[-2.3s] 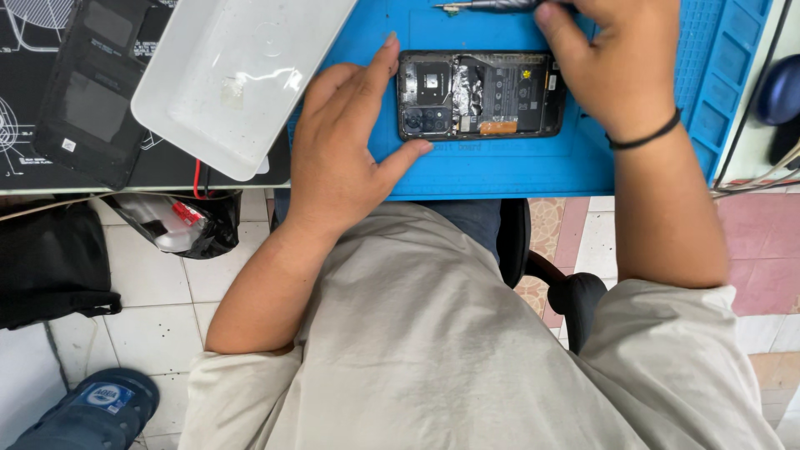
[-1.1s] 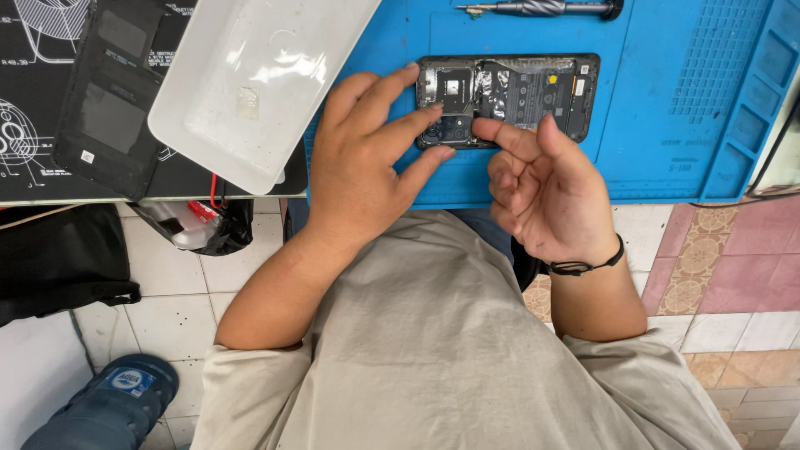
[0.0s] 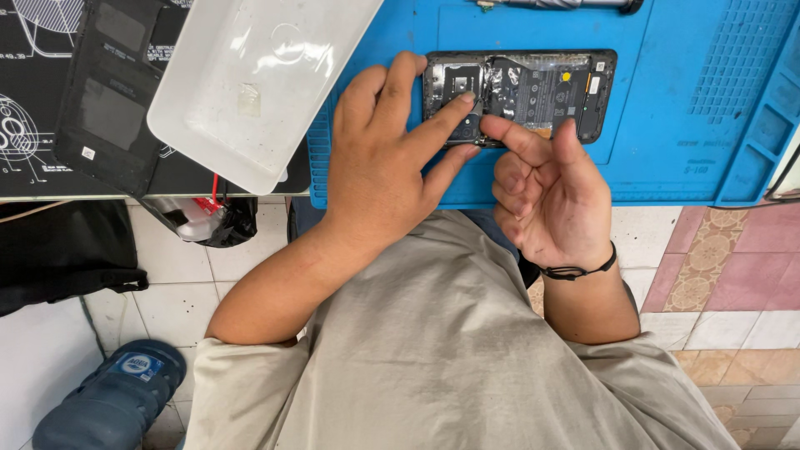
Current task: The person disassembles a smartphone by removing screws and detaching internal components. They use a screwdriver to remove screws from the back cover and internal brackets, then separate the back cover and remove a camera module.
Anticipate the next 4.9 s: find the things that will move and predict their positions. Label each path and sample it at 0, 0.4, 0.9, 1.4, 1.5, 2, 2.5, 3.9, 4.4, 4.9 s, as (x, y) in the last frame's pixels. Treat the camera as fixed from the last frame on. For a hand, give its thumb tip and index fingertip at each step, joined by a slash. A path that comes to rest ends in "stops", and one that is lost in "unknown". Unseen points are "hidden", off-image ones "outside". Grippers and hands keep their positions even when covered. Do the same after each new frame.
black camera lens cover: (462, 127) (462, 127) (462, 127) (462, 127) (462, 127) (462, 127) (462, 127) (457, 144) (428, 138) (381, 156)
left hand: (472, 151)/(466, 98) (477, 151)/(472, 98) (470, 157)/(455, 94) (457, 156)/(440, 84) (457, 155)/(435, 72) (457, 155)/(432, 86) (466, 155)/(445, 97) (468, 145)/(474, 110) (449, 175)/(441, 91) (392, 168)/(360, 125)
right hand: (577, 123)/(489, 123) (579, 126)/(488, 124) (631, 118)/(540, 116) outside (609, 4)/outside (549, 136)/(485, 135) (578, 108)/(491, 127) (552, 125)/(475, 133) (585, 141)/(565, 114) (610, 43)/(609, 13)

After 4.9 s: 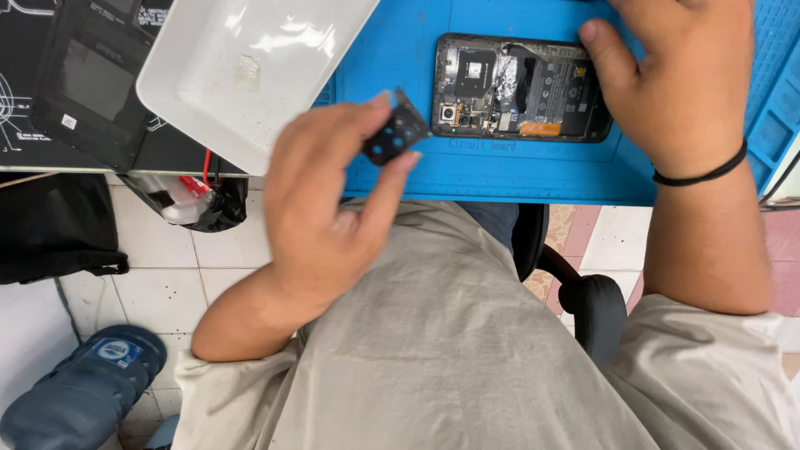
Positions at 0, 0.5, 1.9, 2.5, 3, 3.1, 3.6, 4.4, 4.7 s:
opened black smartphone: (525, 87) (525, 87) (525, 87) (526, 91) (524, 92) (523, 91) (519, 92) (490, 82) (489, 82)
silver precision screwdriver: hidden hidden (547, 151) (580, 141) (514, 106) (504, 104) (480, 108) (434, 117) (434, 117)
black camera lens cover: (392, 132) (195, 30) hidden hidden hidden hidden hidden hidden hidden
left hand: (401, 148)/(373, 98) (385, 162)/(336, 85) (446, 150)/(423, 84) (453, 96)/(443, 28) (445, 94)/(442, 36) (448, 93)/(443, 34) (447, 96)/(441, 31) (442, 93)/(439, 30) (442, 91)/(439, 28)
right hand: (623, 36)/(625, 5) (633, 19)/outside (609, 166)/(608, 141) (628, 151)/(633, 126) (569, 108)/(572, 95) (562, 105)/(566, 95) (551, 110)/(548, 92) (485, 124)/(485, 80) (495, 102)/(508, 79)

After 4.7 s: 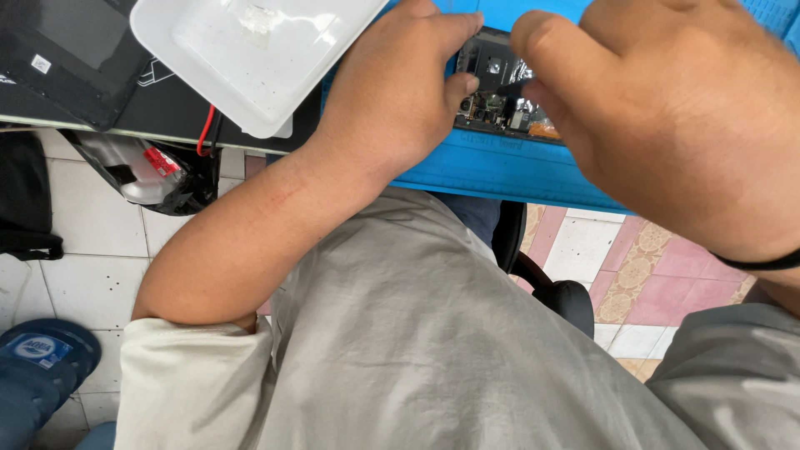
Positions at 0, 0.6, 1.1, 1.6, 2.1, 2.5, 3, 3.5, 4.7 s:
opened black smartphone: (512, 79) (482, 72) (497, 85) (504, 79) (543, 76) (545, 74) (547, 74) (543, 76) (498, 60)
silver precision screwdriver: (515, 87) hidden hidden (493, 85) (579, 77) (561, 72) (576, 113) (542, 122) hidden
left hand: (471, 80)/(477, 16) (472, 76)/(474, 17) (472, 75)/(470, 31) (473, 69)/(482, 9) (471, 59)/(473, 8) (470, 58)/(476, 7) (473, 60)/(470, 17) (478, 64)/(479, 11) (470, 44)/(478, 10)
right hand: (541, 90)/(562, 66) (514, 111)/(563, 94) (529, 102)/(525, 62) (528, 78)/(528, 53) (612, 83)/(625, 72) (590, 61)/(602, 68) (620, 122)/(626, 110) (581, 128)/(605, 128) (525, 119)/(536, 74)

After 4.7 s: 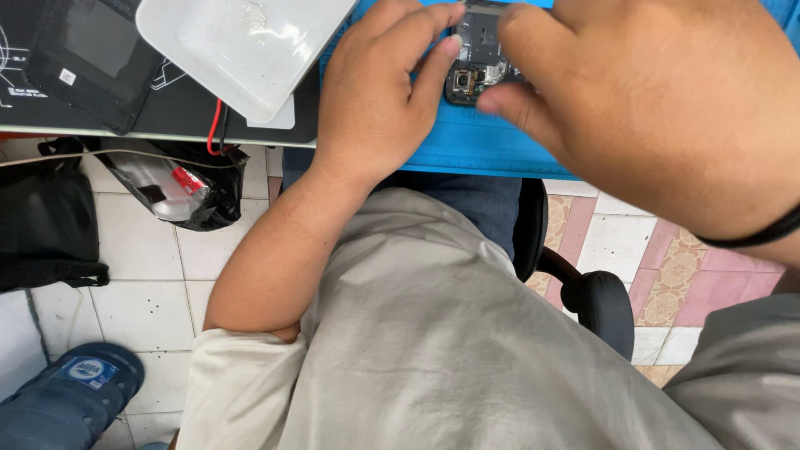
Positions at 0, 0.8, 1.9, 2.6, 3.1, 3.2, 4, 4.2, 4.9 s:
opened black smartphone: (490, 58) (549, 62) (549, 62) (587, 78) outside outside (641, 17) (593, 28) (574, 19)
silver precision screwdriver: hidden (600, 40) hidden outside stops
left hand: (456, 45)/(459, 12) (483, 71)/(481, 48) (486, 105)/(468, 60) (545, 121)/(597, 38) outside outside (628, 123)/(642, 95) (651, 106)/(678, 74) (637, 99)/(649, 74)
right hand: (510, 107)/(515, 64) (599, 34)/(606, 39) (603, 96)/outside (565, 124)/(583, 30) (669, 34)/(616, 9) (601, 102)/outside (743, 70)/(601, 34) (693, 69)/(593, 16) (645, 63)/(570, 55)

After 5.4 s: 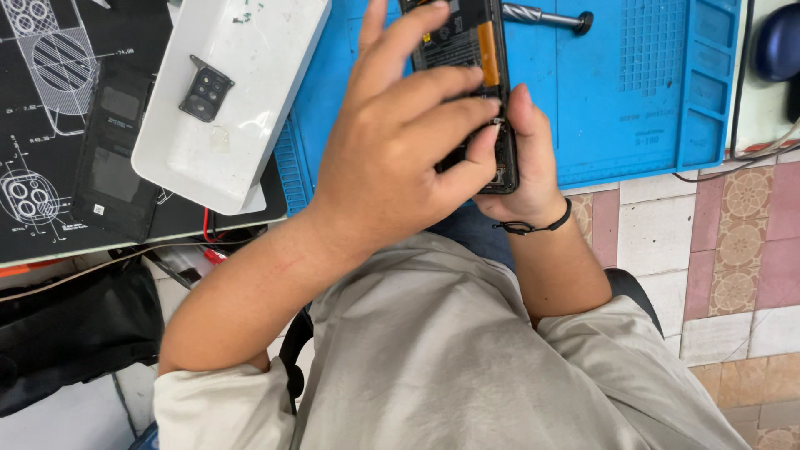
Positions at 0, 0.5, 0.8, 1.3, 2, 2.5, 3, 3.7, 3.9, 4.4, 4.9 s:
opened black smartphone: (465, 60) (394, 58) (381, 75) (393, 81) (408, 85) (431, 84) (457, 85) (455, 76) (454, 86) (453, 102) (450, 111)
left hand: (489, 131)/(483, 96) (392, 55)/(387, 33) (398, 80)/(375, 38) (409, 87)/(387, 48) (438, 110)/(404, 58) (455, 123)/(427, 65) (402, 64)/(410, 29) (478, 136)/outside (470, 142)/(451, 5) (460, 149)/(485, 37) (461, 149)/(500, 45)
right hand: (527, 90)/(455, 102) (429, 146)/(469, 38) (461, 160)/(456, 129) (455, 162)/(460, 146) (462, 163)/(472, 129) (479, 131)/(486, 75) (510, 98)/(544, 17) (518, 105)/(545, 80) (532, 130)/(541, 86) (529, 165)/(511, 105) (538, 158)/(508, 106)

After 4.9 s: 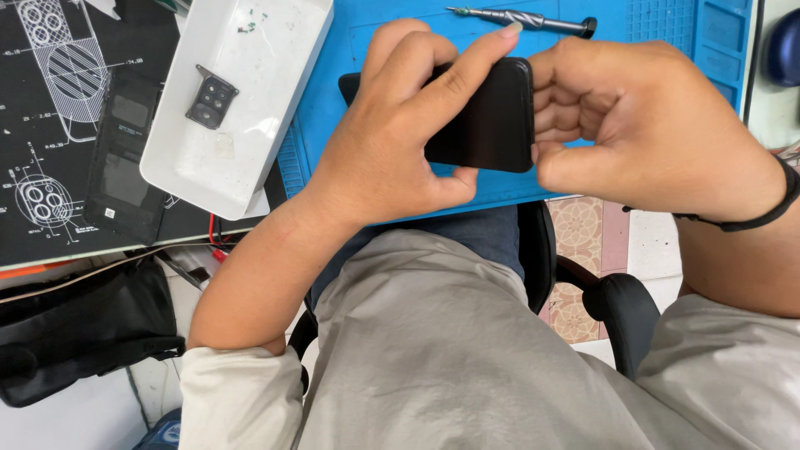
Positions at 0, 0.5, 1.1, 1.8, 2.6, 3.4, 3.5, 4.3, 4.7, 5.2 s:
opened black smartphone: (456, 115) (456, 122) (389, 61) (380, 92) (371, 49) (379, 55) (380, 52) (493, 54) (543, 86) (528, 97)
left hand: (468, 153)/(506, 49) (455, 156)/(506, 35) (412, 72)/(415, 56) (361, 74)/(420, 62) (430, 45)/(380, 24) (442, 24)/(382, 21) (444, 25)/(383, 20) (374, 94)/(389, 33) (312, 246)/(256, 187) outside
right hand: (547, 161)/(516, 108) (548, 140)/(516, 74) (486, 166)/(480, 131) (488, 177)/(506, 147) (466, 141)/(479, 117) (458, 148)/(493, 105) (460, 148)/(495, 107) (598, 74)/(569, 52) (609, 90)/(587, 79) (603, 83)/(581, 75)

